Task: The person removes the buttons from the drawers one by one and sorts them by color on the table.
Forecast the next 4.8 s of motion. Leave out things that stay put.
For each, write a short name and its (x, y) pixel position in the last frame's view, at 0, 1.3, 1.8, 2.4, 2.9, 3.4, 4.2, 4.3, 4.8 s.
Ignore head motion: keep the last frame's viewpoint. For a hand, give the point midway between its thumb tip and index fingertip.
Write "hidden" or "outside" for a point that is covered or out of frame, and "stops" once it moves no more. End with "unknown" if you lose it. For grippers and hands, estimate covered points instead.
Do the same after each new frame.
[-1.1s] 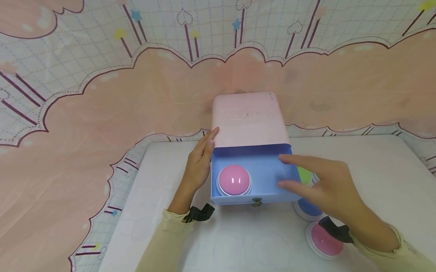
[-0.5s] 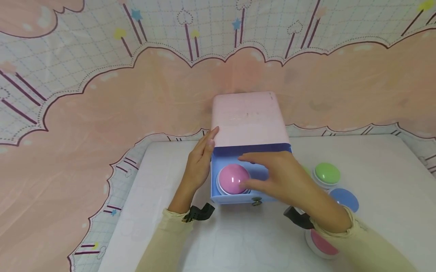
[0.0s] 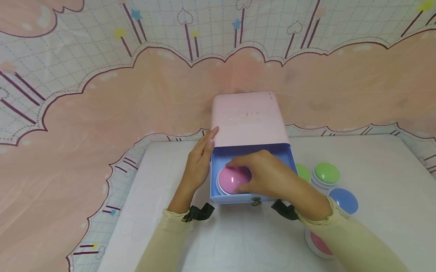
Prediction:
pink dome button with white base: (234, 181) (241, 171) (263, 164) (327, 167) (360, 190) (365, 219) (363, 237) stops
right hand: (225, 181) (233, 170) (255, 163) (319, 166) (355, 189) (361, 217) (354, 235) (354, 235) (350, 229)

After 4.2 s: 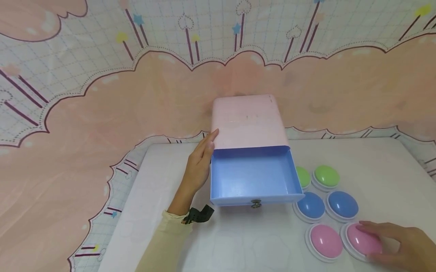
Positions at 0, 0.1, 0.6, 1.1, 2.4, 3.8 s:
blue plastic drawer: (254, 177) (254, 177) (254, 177) (254, 177) (253, 173) (251, 162)
right hand: (354, 239) (354, 239) (350, 233) (313, 207) (294, 191) (251, 183)

